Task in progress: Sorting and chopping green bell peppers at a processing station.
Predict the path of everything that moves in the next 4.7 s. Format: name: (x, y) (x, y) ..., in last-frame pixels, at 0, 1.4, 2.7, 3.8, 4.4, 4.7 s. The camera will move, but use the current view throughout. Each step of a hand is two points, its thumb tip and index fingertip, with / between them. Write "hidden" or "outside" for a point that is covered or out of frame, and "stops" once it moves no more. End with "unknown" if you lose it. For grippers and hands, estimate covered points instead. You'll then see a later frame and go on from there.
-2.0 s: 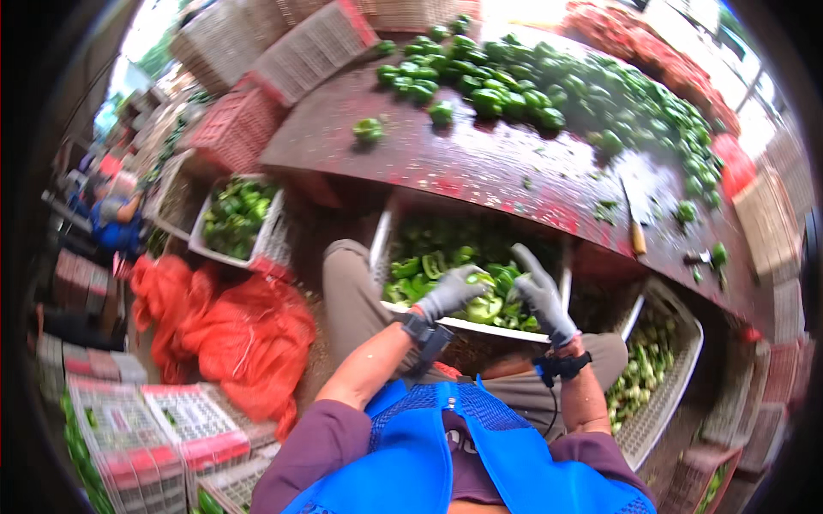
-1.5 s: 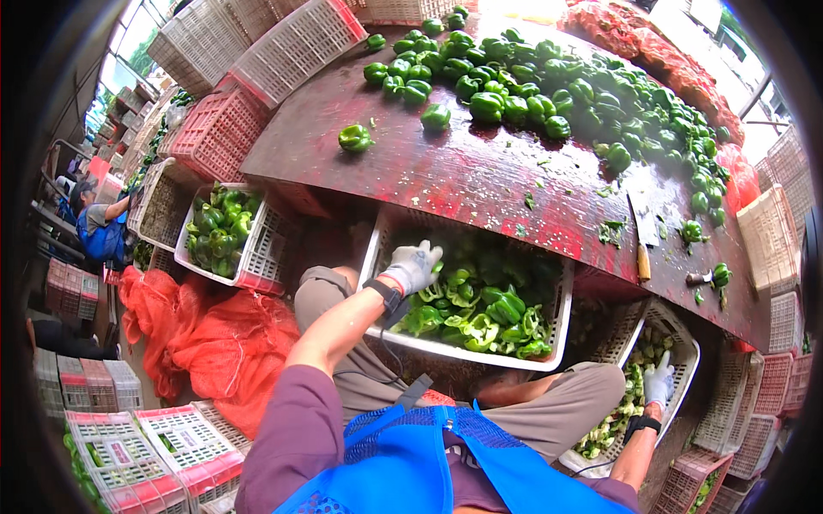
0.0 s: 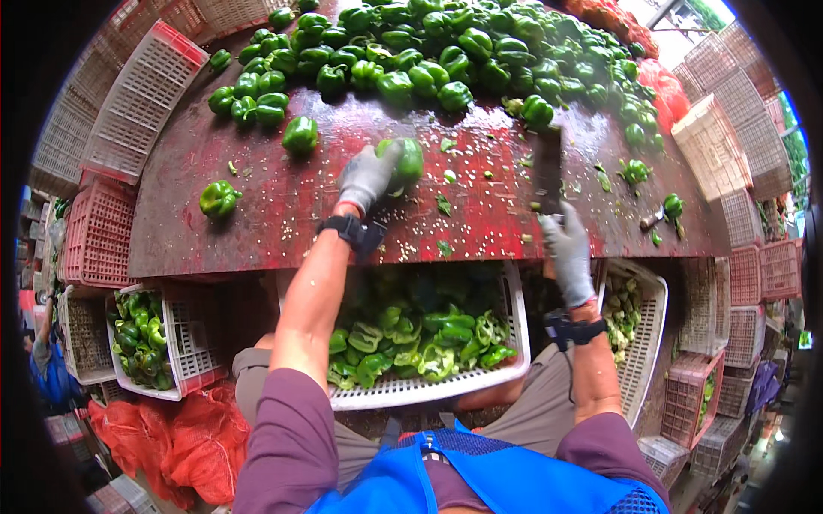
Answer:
cleaver with wooden handle: (548, 173) (451, 203) (409, 126) (474, 127) (471, 1) (492, 0)
large green bell pepper with stem: (403, 162) (377, 196) stops
green bell pepper: (300, 135) (298, 153) (325, 202) stops
small green bell pepper: hidden hidden (462, 102) (476, 135) (460, 146) (460, 146)
left hand: (406, 141)/(385, 155) (325, 151)/(313, 132) (318, 222)/(310, 220) (317, 224)/(307, 215) (317, 231)/(306, 218) (313, 232)/(303, 220)
right hand: (549, 217)/(555, 198) (482, 244)/(480, 235) (436, 164)/(435, 153) (494, 166)/(499, 162) (482, 39)/(488, 37) (479, 36)/(487, 37)

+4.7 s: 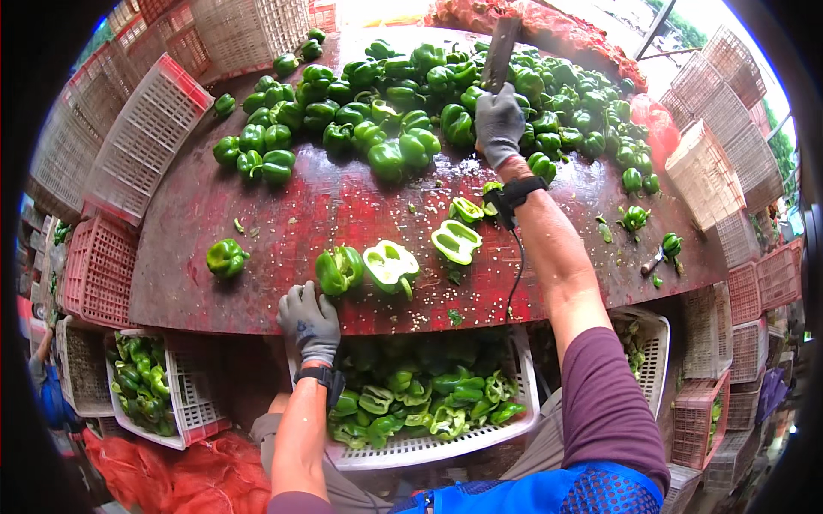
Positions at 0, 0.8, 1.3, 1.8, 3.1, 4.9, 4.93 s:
cleaver with wooden handle: (499, 58) (466, 149) (423, 143) (413, 172) (395, 128) (343, 142) (349, 141)
glossy green bell pepper: (418, 146) (418, 146) (418, 146) (398, 194) hidden hidden hidden
right hand: (485, 94)/(491, 94) (470, 183)/(472, 188) (433, 177)/(436, 178) (433, 208)/(438, 208) (371, 151)/(378, 157) (365, 147)/(365, 142) (369, 149)/(370, 142)

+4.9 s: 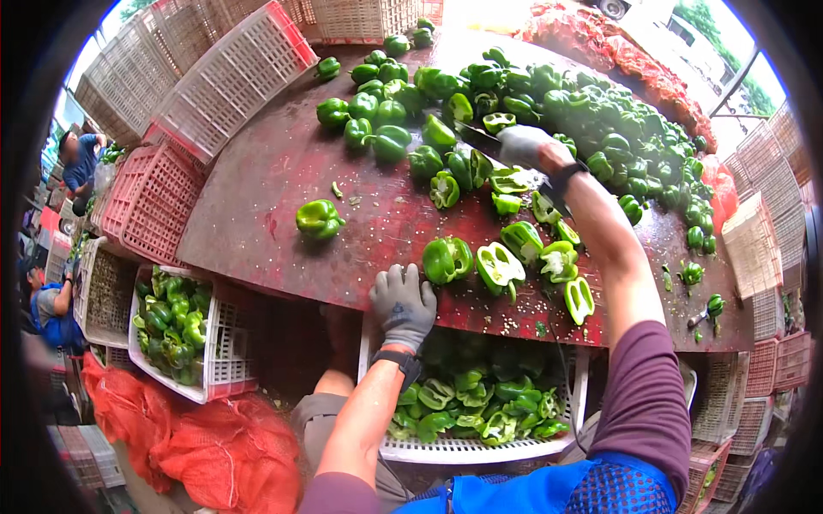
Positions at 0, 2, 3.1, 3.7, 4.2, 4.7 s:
cleaver with wooden handle: (478, 139) (493, 116) (675, 179) (640, 172) (614, 201) (522, 62)
left hand: (428, 285)/(415, 273) (431, 279)/(420, 268) (410, 282)/(401, 266) (416, 280)/(408, 264) (413, 284)/(405, 268) (425, 284)/(416, 268)
right hand: (499, 152)/(496, 145) (508, 153)/(502, 147) (654, 208)/(653, 205) (647, 206)/(646, 199) (619, 221)/(614, 218) (528, 101)/(526, 93)

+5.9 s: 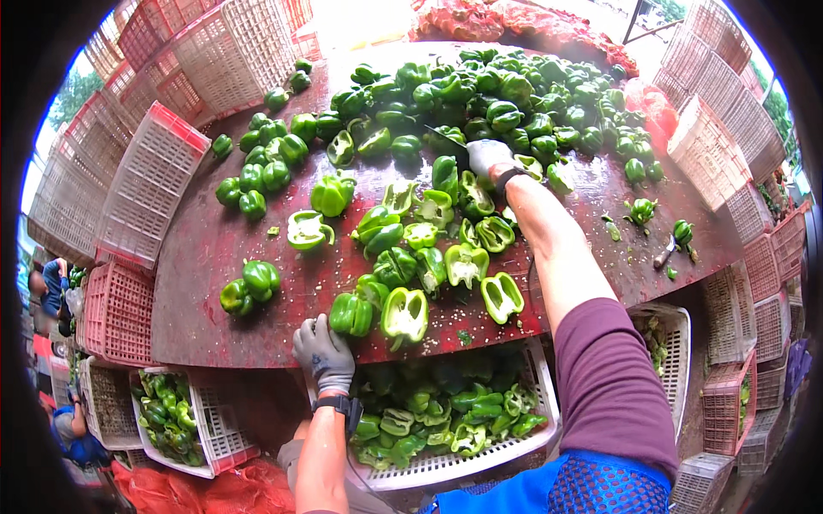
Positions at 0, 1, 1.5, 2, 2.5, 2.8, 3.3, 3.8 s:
cleaver with wooden handle: (447, 141) (431, 149) (566, 109) (502, 127) (549, 75) (516, 86) (546, 95) (558, 130)
left hand: (332, 329)/(321, 314) (323, 333)/(313, 319) (321, 332)/(311, 319) (324, 330)/(313, 317) (320, 332)/(309, 320) (325, 333)/(312, 321) (319, 332)/(307, 319) (348, 316)/(336, 301)
right hand: (467, 153)/(466, 151) (456, 181)/(455, 178) (541, 117)/(545, 122) (532, 148)/(525, 144) (547, 100)/(546, 101) (527, 102)/(527, 106) (555, 127)/(553, 125) (579, 157)/(574, 153)

